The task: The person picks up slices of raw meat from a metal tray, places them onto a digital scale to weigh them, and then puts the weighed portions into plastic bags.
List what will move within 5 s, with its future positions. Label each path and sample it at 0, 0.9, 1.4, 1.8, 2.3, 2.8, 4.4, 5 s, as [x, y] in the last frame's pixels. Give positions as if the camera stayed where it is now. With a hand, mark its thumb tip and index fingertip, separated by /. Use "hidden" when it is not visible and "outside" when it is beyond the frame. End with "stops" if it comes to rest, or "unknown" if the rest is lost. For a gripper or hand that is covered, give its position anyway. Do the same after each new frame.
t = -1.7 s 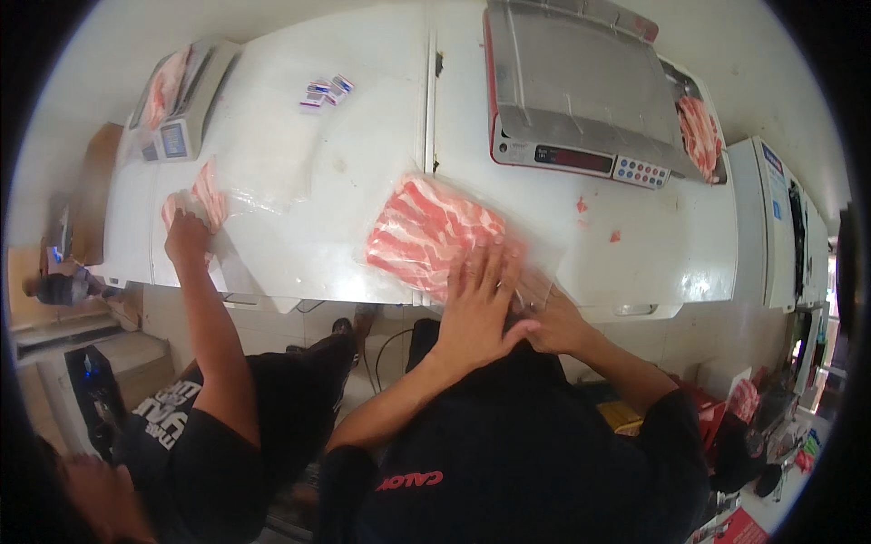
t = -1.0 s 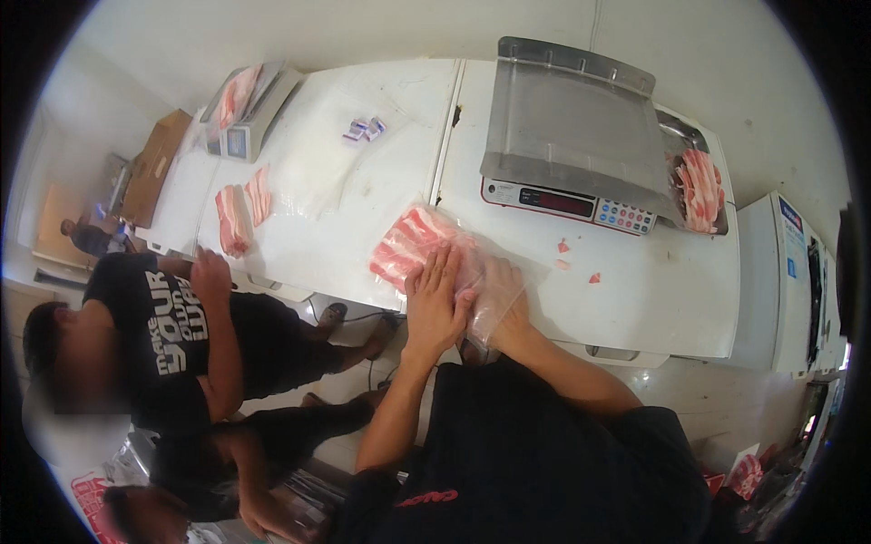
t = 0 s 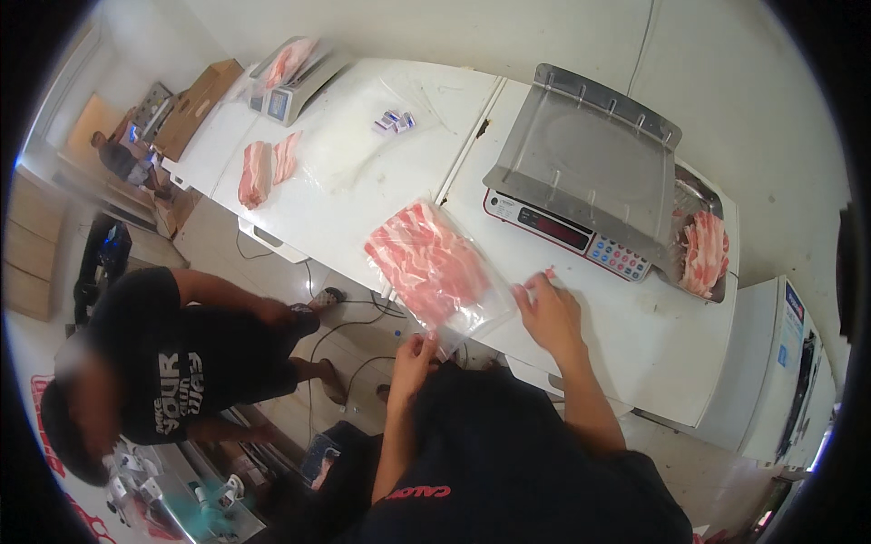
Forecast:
clear plastic bag filled with meat slices: [430, 265] [430, 261] [437, 245] [432, 236] [443, 230] [444, 254] [461, 149] [461, 152]
ragged stack of fatty meat slices: [704, 253] [704, 253] [704, 253] [704, 253] [704, 253] [704, 253] [704, 253] [692, 231]
left hand: [432, 334]/[430, 337] [467, 337]/[461, 327] [485, 332]/[460, 303] [496, 317]/[456, 275] [503, 305]/[468, 265] [493, 315]/[468, 271] [379, 181]/[378, 179] [395, 254]/[375, 236]
right hand: [509, 303]/[527, 291] [487, 338]/[486, 312] [484, 299]/[493, 282] [490, 287]/[485, 270] [503, 288]/[497, 275] [517, 309]/[520, 294] [429, 216]/[436, 216] [703, 226]/[707, 208]

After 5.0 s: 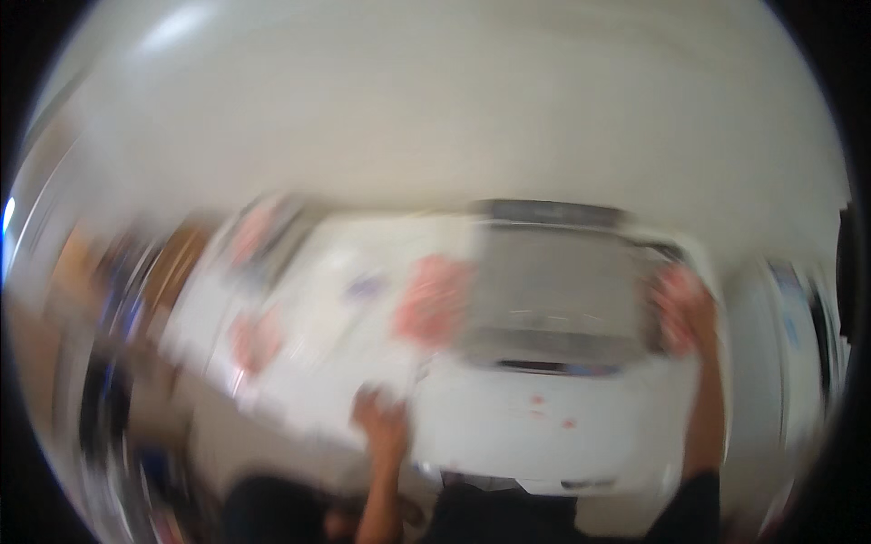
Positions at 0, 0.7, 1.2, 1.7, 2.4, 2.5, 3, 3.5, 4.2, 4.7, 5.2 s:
ragged stack of fatty meat slices: [678, 305] [691, 301] [710, 247] [724, 179] [554, 266] [565, 256] [563, 241] hidden hidden hidden hidden
left hand: [404, 406]/[382, 392] [412, 382]/[388, 375] [413, 377]/[395, 377] [415, 373]/[396, 365] [394, 397]/[381, 392] [402, 387]/[390, 384] [409, 374]/[397, 376] [409, 380]/[394, 378] [468, 516]/[463, 509] outside outside
right hand: [686, 298]/[687, 279] [671, 284]/[676, 291] [687, 274]/[694, 282] [716, 148]/[699, 158] [549, 242]/[556, 215] [563, 222]/[566, 199] [538, 230]/[542, 202] [480, 358]/[461, 336] [440, 543]/[430, 535] outside [446, 542]/[437, 534]

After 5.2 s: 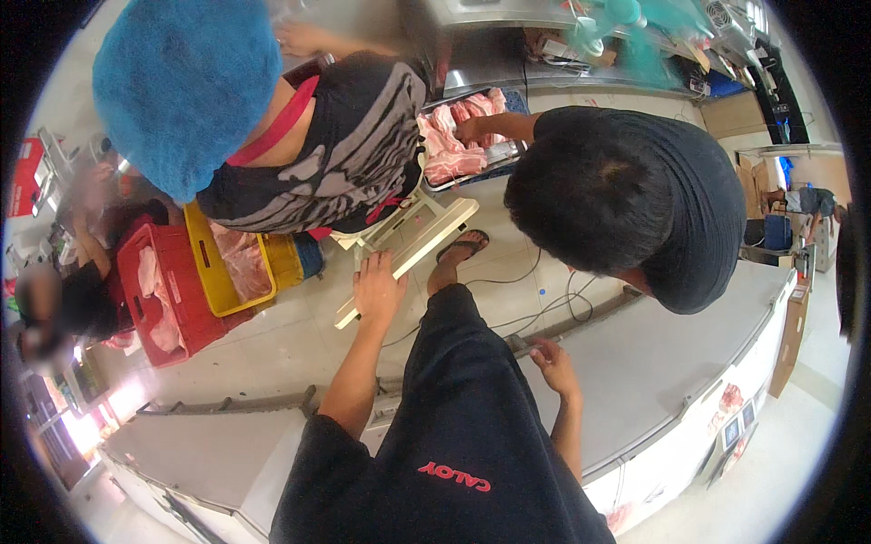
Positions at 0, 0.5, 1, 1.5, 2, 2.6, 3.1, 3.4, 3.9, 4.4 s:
thick stack of pink meat slices: [455, 166] [455, 166] [455, 166] [455, 166] [454, 176] [453, 162] [444, 180] [445, 192] [461, 172] [456, 157]
narrow stack of fat-edged meat slices: hidden hidden hidden [465, 131] [465, 131] [460, 162] [453, 172] [456, 164] [461, 142] [453, 127]
left hand: [404, 274]/[390, 251] [404, 279]/[389, 259] [396, 305]/[383, 280] [419, 267]/[389, 258] [461, 182]/[454, 154] [447, 139]/[463, 150] [441, 155]/[449, 167] [435, 163]/[447, 175] [435, 139]/[469, 152] [413, 131]/[431, 139]
right hand: [530, 352]/[536, 340] [497, 297]/[499, 284] [474, 193]/[485, 174] [471, 178]/[467, 157] [461, 180]/[472, 174] [474, 166]/[474, 152] [467, 181]/[462, 165] [471, 173]/[471, 166] [476, 186]/[470, 169] [419, 141]/[423, 126]

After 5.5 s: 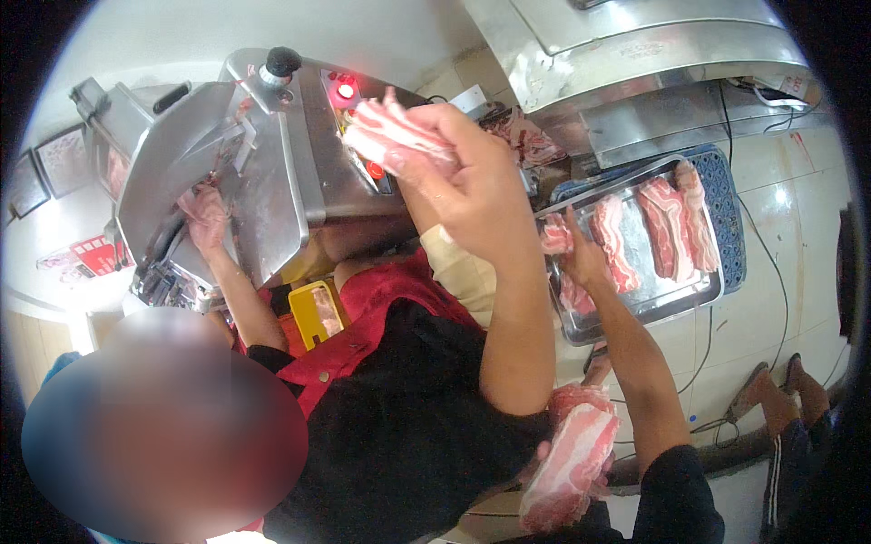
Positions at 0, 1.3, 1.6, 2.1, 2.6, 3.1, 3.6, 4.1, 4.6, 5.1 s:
thick stack of pink meat slices: [569, 457] outside outside outside outside outside outside outside outside outside
narrow stack of fat-edged meat slices: [572, 457] outside outside hidden hidden outside outside outside outside outside
loose bunch of streaky meat slices: [563, 258] outside outside outside stops
left hand: [192, 441]/[205, 415] outside outside unknown
right hand: [566, 253]/[573, 217] outside outside outside unknown

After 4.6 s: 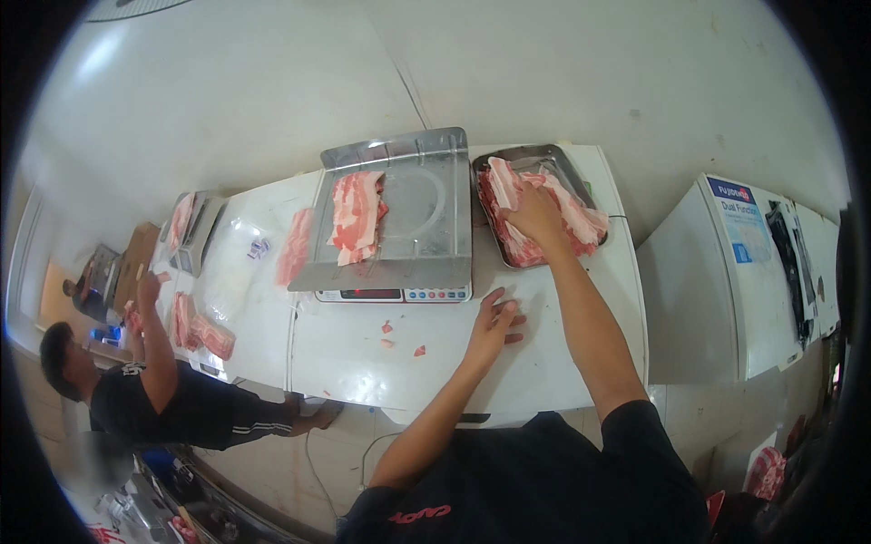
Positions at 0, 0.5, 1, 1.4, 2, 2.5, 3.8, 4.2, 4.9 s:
thin stack of pink meat slices: hidden hidden [545, 203] [420, 200] stops
long pink meat slice: hidden hidden hidden hidden hidden hidden [491, 140] [427, 196] [427, 196]
clear plastic bag: hidden hidden hidden hidden [226, 270] [242, 276] [270, 322] [288, 329] [296, 343]
left hand: [512, 302]/[502, 291] [487, 350]/[487, 334] [430, 371]/[437, 357] [352, 375]/[363, 363] [281, 324]/[285, 318] [266, 251]/[251, 244] [338, 372]/[322, 355] [320, 355]/[318, 358] [351, 366]/[345, 362]
right hand: [504, 216]/[525, 184] [492, 211]/[516, 188] [554, 203]/[550, 178] [494, 183]/[506, 165] [534, 198]/[550, 188] [541, 200]/[548, 194] [500, 121]/[521, 99] [453, 180]/[473, 158] [367, 190]/[391, 173]

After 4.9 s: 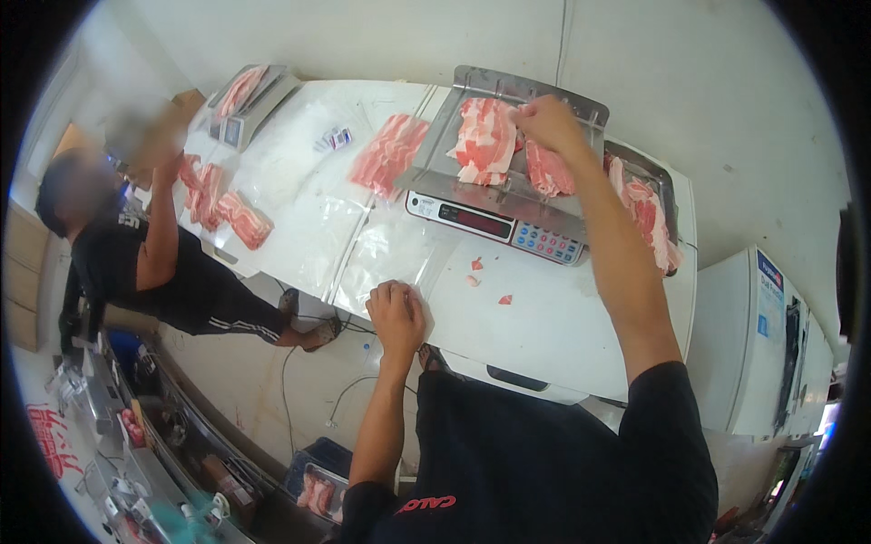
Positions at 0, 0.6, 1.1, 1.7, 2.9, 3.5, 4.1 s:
clear plastic bag: [370, 252] [345, 256] [370, 273] [373, 250] [340, 256] [370, 258] [401, 255]
small portion of pink meat slices: hidden hidden hidden [646, 216] [436, 257] [445, 294] [390, 264]
left hand: [409, 297]/[405, 291] [412, 294]/[408, 289] [419, 286]/[414, 282] [413, 281]/[408, 280] [413, 275]/[409, 275] [448, 299]/[450, 285] [420, 286]/[417, 264]
right hand: [501, 123]/[522, 118] [489, 132]/[509, 126] [491, 97]/[496, 77] [669, 202]/[678, 187] [436, 260]/[441, 214] [457, 280]/[436, 256] [400, 255]/[380, 247]

